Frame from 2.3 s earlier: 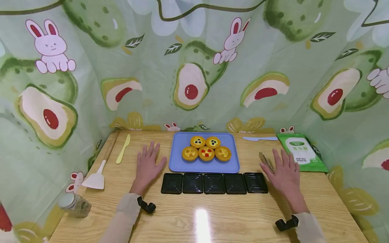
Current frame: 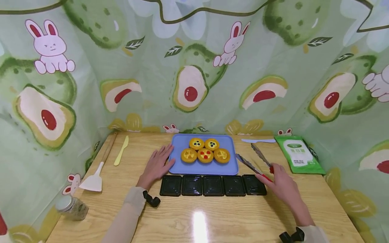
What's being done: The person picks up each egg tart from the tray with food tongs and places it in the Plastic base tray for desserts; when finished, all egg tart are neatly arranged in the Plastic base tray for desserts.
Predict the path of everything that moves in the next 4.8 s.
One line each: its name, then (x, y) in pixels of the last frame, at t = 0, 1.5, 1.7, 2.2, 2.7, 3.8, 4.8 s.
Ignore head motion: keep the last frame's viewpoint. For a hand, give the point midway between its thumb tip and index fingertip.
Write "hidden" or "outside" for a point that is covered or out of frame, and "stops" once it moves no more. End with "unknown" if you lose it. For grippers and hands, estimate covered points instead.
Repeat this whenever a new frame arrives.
metal food tongs with red grips: (261, 167) (235, 166) (235, 166) (235, 167) (237, 166) (206, 181) (190, 188)
egg tart with yellow fruit pieces: (222, 156) (222, 156) (222, 156) (222, 156) (225, 155) (188, 172) (172, 182)
right hand: (262, 170) (238, 168) (238, 167) (238, 167) (240, 168) (210, 185) (193, 188)

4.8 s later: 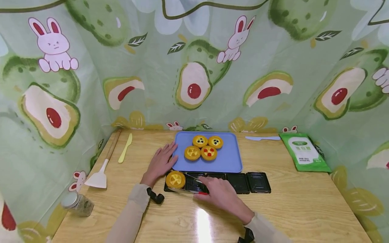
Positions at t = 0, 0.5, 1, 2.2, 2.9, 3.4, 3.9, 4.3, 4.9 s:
metal food tongs with red grips: (193, 186) (193, 184) (194, 185) (212, 166) (224, 163) stops
right hand: (197, 186) (197, 186) (197, 185) (214, 174) (227, 169) stops

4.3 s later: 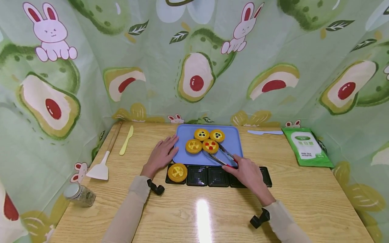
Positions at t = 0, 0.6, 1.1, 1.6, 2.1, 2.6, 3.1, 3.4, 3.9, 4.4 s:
metal food tongs with red grips: (225, 159) (225, 159) (226, 159) (226, 163) (222, 178) (219, 182) (219, 183) (219, 183) (220, 181) (226, 173)
egg tart with red fruit pieces: (210, 146) (211, 146) (210, 147) (209, 150) (202, 164) (198, 171) stops
right hand: (229, 166) (229, 165) (229, 165) (229, 168) (226, 178) (222, 183) unknown

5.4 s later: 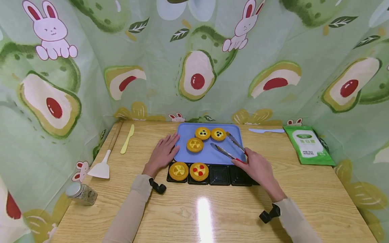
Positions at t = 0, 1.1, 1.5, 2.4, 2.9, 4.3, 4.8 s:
metal food tongs with red grips: (236, 152) (232, 146) (233, 147) (234, 152) (236, 158) (240, 185) (240, 185)
egg tart with blueberries: (218, 134) (218, 134) (218, 135) (218, 140) (219, 145) (220, 170) (220, 172)
right hand: (238, 159) (234, 152) (235, 152) (237, 158) (238, 162) (246, 192) (244, 191)

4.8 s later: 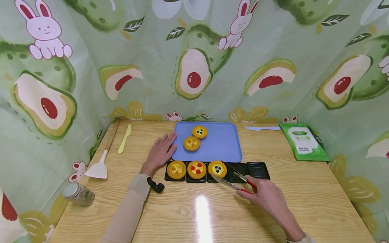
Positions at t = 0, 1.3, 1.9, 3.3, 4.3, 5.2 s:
metal food tongs with red grips: (238, 182) (231, 146) (221, 141) (215, 139) (228, 144) (247, 162)
egg tart with blueberries: (200, 132) (200, 132) (200, 132) (200, 131) (210, 134) (228, 149)
right hand: (242, 188) (232, 151) (226, 148) (219, 145) (229, 149) (249, 163)

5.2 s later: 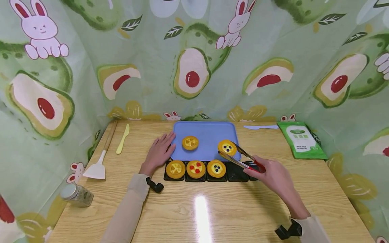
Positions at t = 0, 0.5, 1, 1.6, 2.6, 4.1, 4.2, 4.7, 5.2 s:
metal food tongs with red grips: (246, 161) (258, 174) (258, 180) (257, 182) (256, 177) (212, 153) (210, 151) (208, 149) (207, 150)
egg tart with blueberries: (227, 148) (238, 158) (238, 166) (237, 168) (237, 168) hidden hidden hidden hidden
right hand: (248, 162) (259, 173) (259, 181) (258, 184) (258, 185) (215, 160) (213, 157) (211, 155) (210, 156)

